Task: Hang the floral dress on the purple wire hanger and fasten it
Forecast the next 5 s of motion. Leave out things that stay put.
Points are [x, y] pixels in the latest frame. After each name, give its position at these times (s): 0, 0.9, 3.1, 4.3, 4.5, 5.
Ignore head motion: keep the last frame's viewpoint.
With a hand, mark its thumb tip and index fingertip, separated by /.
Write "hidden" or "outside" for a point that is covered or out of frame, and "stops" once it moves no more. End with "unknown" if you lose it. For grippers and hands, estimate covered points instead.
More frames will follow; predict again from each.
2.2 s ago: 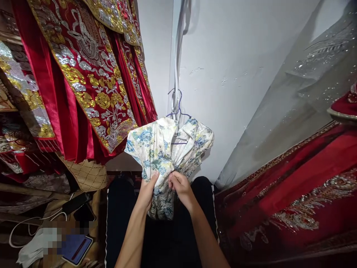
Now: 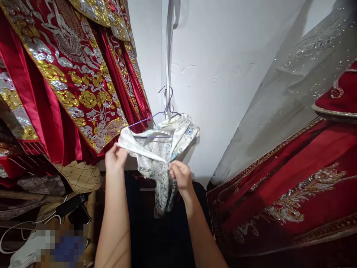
blue and white floral dress: [163, 158] [172, 182] [170, 163] [145, 185] [151, 170] [161, 161]
purple wire hanger: [166, 121] [166, 121] [170, 116] [151, 144] [146, 122] [164, 110]
right hand: [171, 164]/[170, 170] [175, 158]/[174, 154] [215, 131]/[203, 133] [163, 158]/[155, 138] [164, 142]/[159, 121] [179, 128]/[184, 118]

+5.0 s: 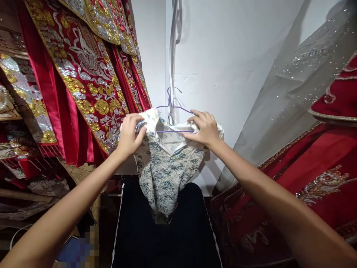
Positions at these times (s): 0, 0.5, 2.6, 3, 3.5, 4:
blue and white floral dress: [166, 164] [171, 166] [171, 160] [171, 156] [174, 158] [175, 156]
left hand: [146, 129]/[146, 123] [161, 131]/[157, 126] [168, 179]/[166, 183] [178, 175]/[176, 175] [174, 125]/[175, 128] [129, 133]/[131, 134]
right hand: [183, 132]/[187, 123] [183, 134]/[182, 128] [171, 157]/[171, 162] [176, 125]/[174, 129] [180, 134]/[178, 140] [185, 165]/[183, 171]

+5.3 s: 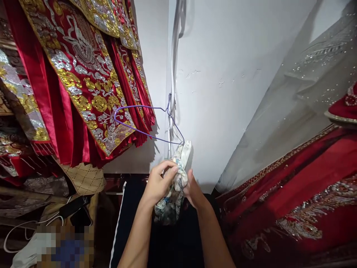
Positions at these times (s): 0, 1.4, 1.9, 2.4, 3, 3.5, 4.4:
blue and white floral dress: [175, 186] [171, 171] [174, 163] [175, 160] [150, 206] [164, 163] [166, 160]
purple wire hanger: [159, 121] [172, 124] [167, 121] [164, 114] [152, 141] [184, 118] [174, 127]
left hand: [175, 166]/[177, 167] [146, 127]/[151, 124] [144, 117]/[144, 125] [147, 123]/[143, 121] [170, 127]/[173, 129] [143, 140]/[149, 137] [158, 181]/[155, 172]
right hand: [187, 168]/[168, 169] [205, 137]/[211, 123] unknown

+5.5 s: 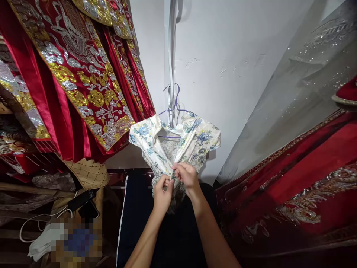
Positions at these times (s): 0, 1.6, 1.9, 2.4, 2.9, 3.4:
blue and white floral dress: [173, 153] [169, 148] [173, 163] [175, 190] [179, 171] [174, 167]
left hand: [174, 181]/[173, 185] [122, 133]/[126, 136] [138, 160]/[141, 156] [178, 160]/[179, 162] [160, 175]/[158, 183] [138, 151]/[139, 154]
right hand: [175, 161]/[174, 168] [176, 156]/[176, 161] [184, 162]/[184, 169] [185, 163]/[170, 167] [195, 130]/[193, 127] [197, 138]/[198, 141]

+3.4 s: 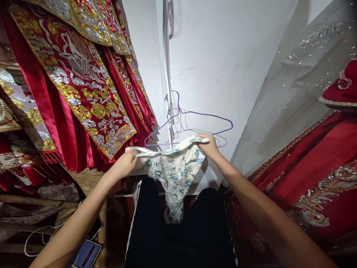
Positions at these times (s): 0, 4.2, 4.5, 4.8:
blue and white floral dress: [176, 173] [162, 162] [161, 159] [166, 162]
left hand: [139, 158]/[141, 161] [157, 176]/[155, 170] [154, 178]/[156, 174] [155, 181]/[147, 177]
right hand: [197, 142]/[198, 145] [174, 167]/[178, 159] unknown

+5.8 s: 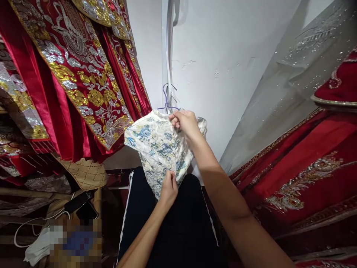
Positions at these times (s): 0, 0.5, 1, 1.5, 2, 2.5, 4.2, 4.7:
blue and white floral dress: [165, 153] [171, 158] [159, 151] [170, 158] [168, 180] [173, 166] [174, 156] [171, 149]
purple wire hanger: [167, 111] [167, 111] [167, 111] [167, 111] [167, 111] [167, 111] [169, 113] [154, 101]
left hand: [175, 176]/[176, 178] [168, 117]/[170, 117] unknown
right hand: [172, 112]/[170, 118] [168, 117]/[166, 124] [164, 158]/[162, 164] [169, 160]/[169, 168] [162, 172]/[156, 161] [180, 131]/[177, 127] [198, 117]/[192, 119] [188, 100]/[173, 105]

